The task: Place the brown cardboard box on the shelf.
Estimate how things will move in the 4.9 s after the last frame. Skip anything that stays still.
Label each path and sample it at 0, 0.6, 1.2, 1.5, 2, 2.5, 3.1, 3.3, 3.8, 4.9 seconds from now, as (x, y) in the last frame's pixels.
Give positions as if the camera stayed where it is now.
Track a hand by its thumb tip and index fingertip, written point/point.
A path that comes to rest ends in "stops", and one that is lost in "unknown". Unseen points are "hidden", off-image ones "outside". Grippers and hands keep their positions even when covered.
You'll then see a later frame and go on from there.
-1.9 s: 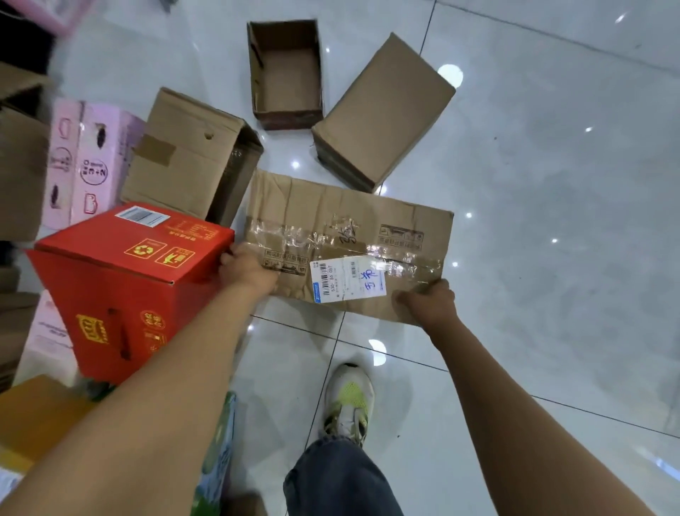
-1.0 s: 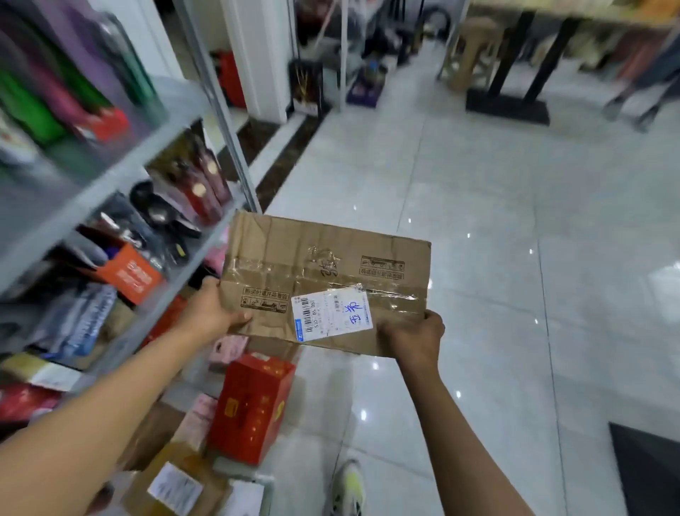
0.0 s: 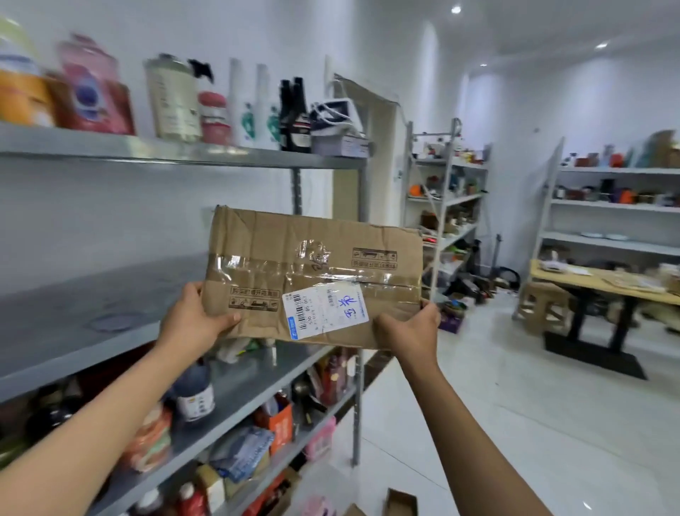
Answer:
brown cardboard box with blue stripe and shipping label: (313, 278) (110, 251) outside outside outside outside outside outside outside outside
left hand: (242, 316)/(210, 291) outside outside outside outside outside outside outside outside outside
right hand: (380, 315)/(412, 301) (207, 294)/(239, 271) (30, 325)/(84, 296) outside outside outside outside outside outside outside/(16, 416)

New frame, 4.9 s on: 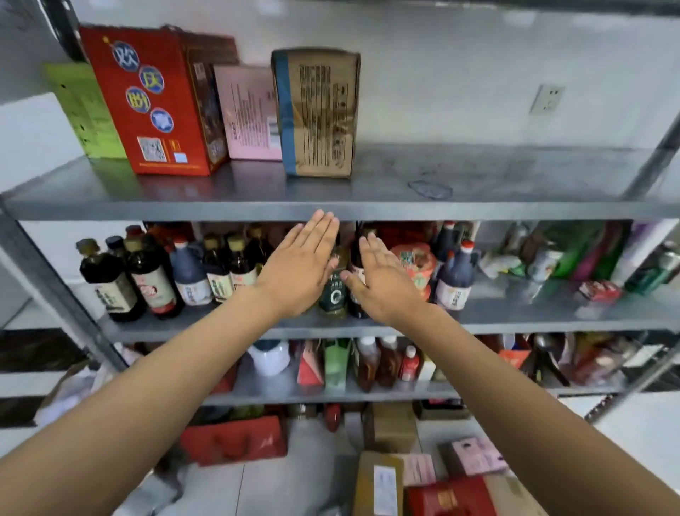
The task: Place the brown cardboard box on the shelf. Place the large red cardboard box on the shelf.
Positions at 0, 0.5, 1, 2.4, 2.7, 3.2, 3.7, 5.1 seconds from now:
large red cardboard box with yellow print: (452, 498) (452, 498) (452, 498) (452, 498) (467, 512) outside (549, 447) (485, 193)
left hand: (334, 255)/(332, 217) (375, 318)/(373, 285) (452, 372)/(451, 342) outside/(464, 506) outside/(464, 507) outside (557, 435)/(537, 431) (446, 152)/(426, 118)
right hand: (346, 270)/(364, 236) (386, 340)/(411, 306) (459, 409)/(485, 380) outside outside outside (606, 464)/(625, 463) (545, 226)/(555, 226)

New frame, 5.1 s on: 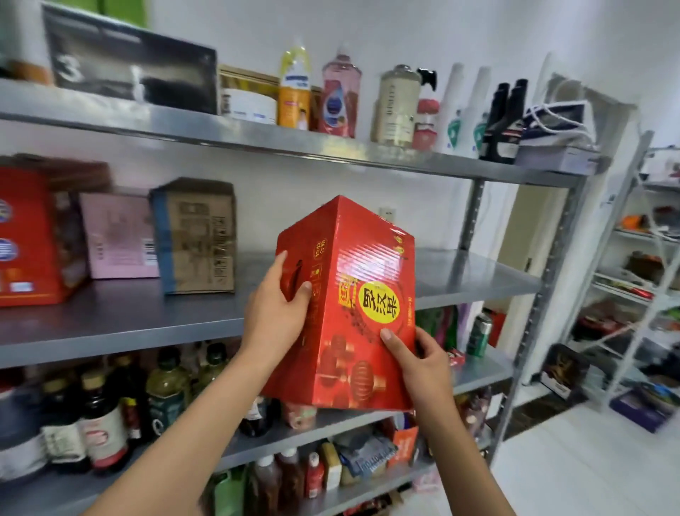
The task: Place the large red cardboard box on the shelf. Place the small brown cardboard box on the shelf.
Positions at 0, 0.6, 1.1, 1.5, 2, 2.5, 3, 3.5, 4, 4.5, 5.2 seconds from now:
large red cardboard box with yellow print: (342, 305) (299, 300) (298, 291) (287, 278) (273, 261) (269, 248) (263, 239) (260, 239) (277, 233) stops
left hand: (306, 281)/(289, 254) (236, 262)/(242, 270) (236, 247)/(259, 260) (267, 230)/(261, 233) (274, 227)/(258, 237) (251, 229)/(239, 243) (243, 222)/(225, 230) (235, 249)/(237, 253) (252, 295)/(247, 270) (276, 439)/(280, 404) outside
right hand: (381, 334)/(390, 330) (309, 343)/(338, 279) (301, 299)/(328, 265) (304, 265)/(316, 248) (300, 248)/(306, 232) (294, 237)/(297, 224) (283, 229)/(287, 218) (289, 245)/(302, 243) (287, 305)/(301, 280) (324, 469)/(343, 427) outside

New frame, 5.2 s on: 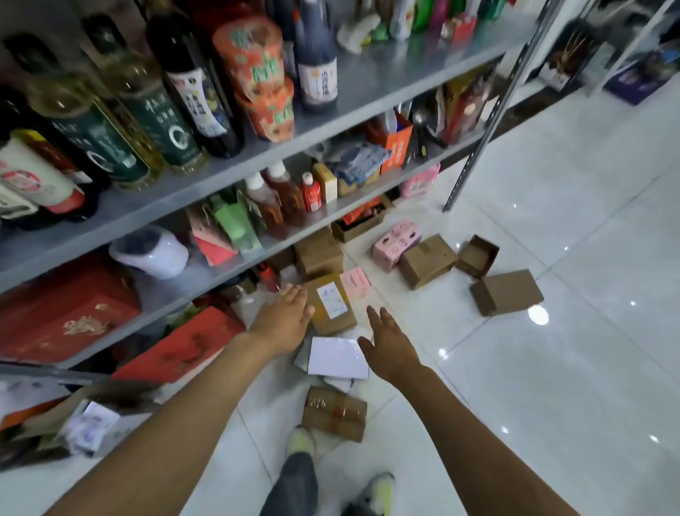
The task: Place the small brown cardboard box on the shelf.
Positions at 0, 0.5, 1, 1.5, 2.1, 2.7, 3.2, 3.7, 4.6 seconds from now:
small brown cardboard box with red logo: (335, 413) (335, 413) (335, 410) (344, 416) (424, 418) outside hidden hidden hidden
left hand: (310, 305)/(302, 286) (308, 363)/(303, 365) (317, 404)/(309, 386) (330, 413)/(321, 391) (412, 421)/(397, 388) (643, 260)/(611, 164) unknown
right hand: (359, 334)/(370, 303) (352, 377)/(363, 361) (352, 417)/(373, 415) (355, 425)/(364, 422) (445, 428)/(461, 428) outside unknown

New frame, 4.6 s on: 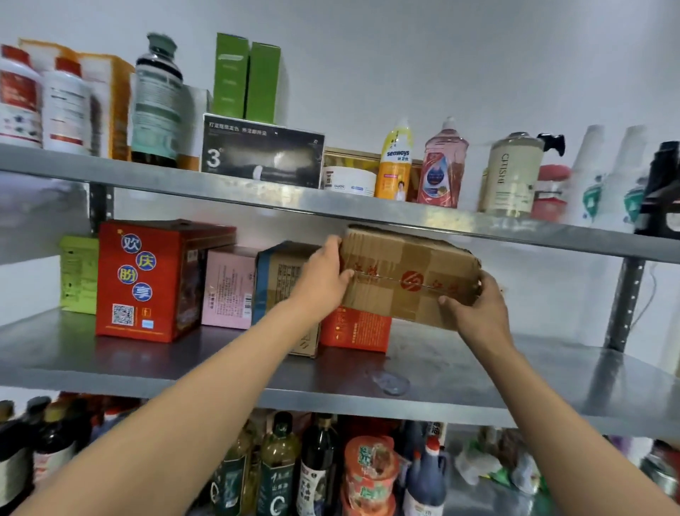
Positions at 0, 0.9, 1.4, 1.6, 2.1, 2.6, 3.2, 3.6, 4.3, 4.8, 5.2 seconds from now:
small brown cardboard box with red logo: (409, 277) (408, 274) (402, 270) (406, 269) (408, 271) (399, 263) (387, 259) (380, 256) stops
left hand: (353, 267)/(346, 246) (354, 261)/(362, 257) (357, 251)/(344, 233) (363, 239)/(354, 239) (364, 247)/(361, 232) (352, 225)/(349, 240) (344, 222)/(341, 239) (340, 222)/(339, 238) (335, 233)/(335, 242) (376, 295)/(369, 279) (370, 368)/(369, 340)
right hand: (442, 296)/(467, 268) (453, 296)/(476, 285) (447, 288)/(466, 276) (452, 287)/(467, 272) (458, 264)/(456, 259) (453, 244)/(448, 252) (436, 251)/(431, 251) (424, 247)/(421, 247) (416, 246)/(413, 252) (415, 299)/(426, 286) (424, 394)/(438, 370)

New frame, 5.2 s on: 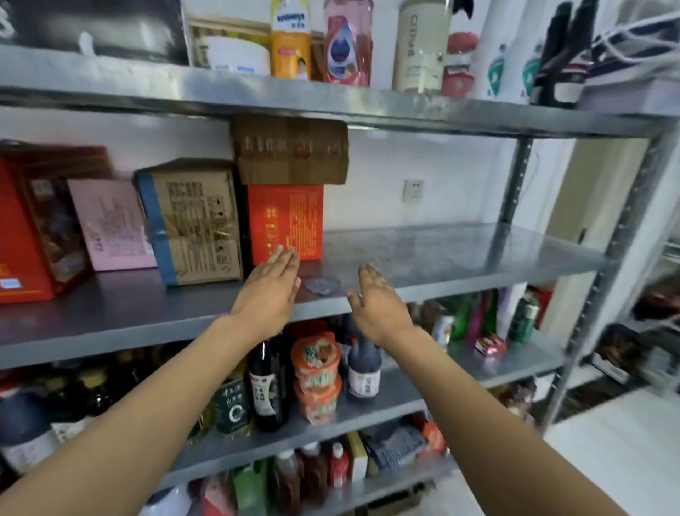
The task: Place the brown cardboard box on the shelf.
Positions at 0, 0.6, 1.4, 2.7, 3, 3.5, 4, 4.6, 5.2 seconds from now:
left hand: (297, 277)/(293, 250) (335, 450)/(338, 406) outside outside outside outside outside outside/(588, 515) outside/(624, 354)
right hand: (353, 289)/(364, 265) (386, 487)/(396, 453) outside outside outside outside outside outside outside

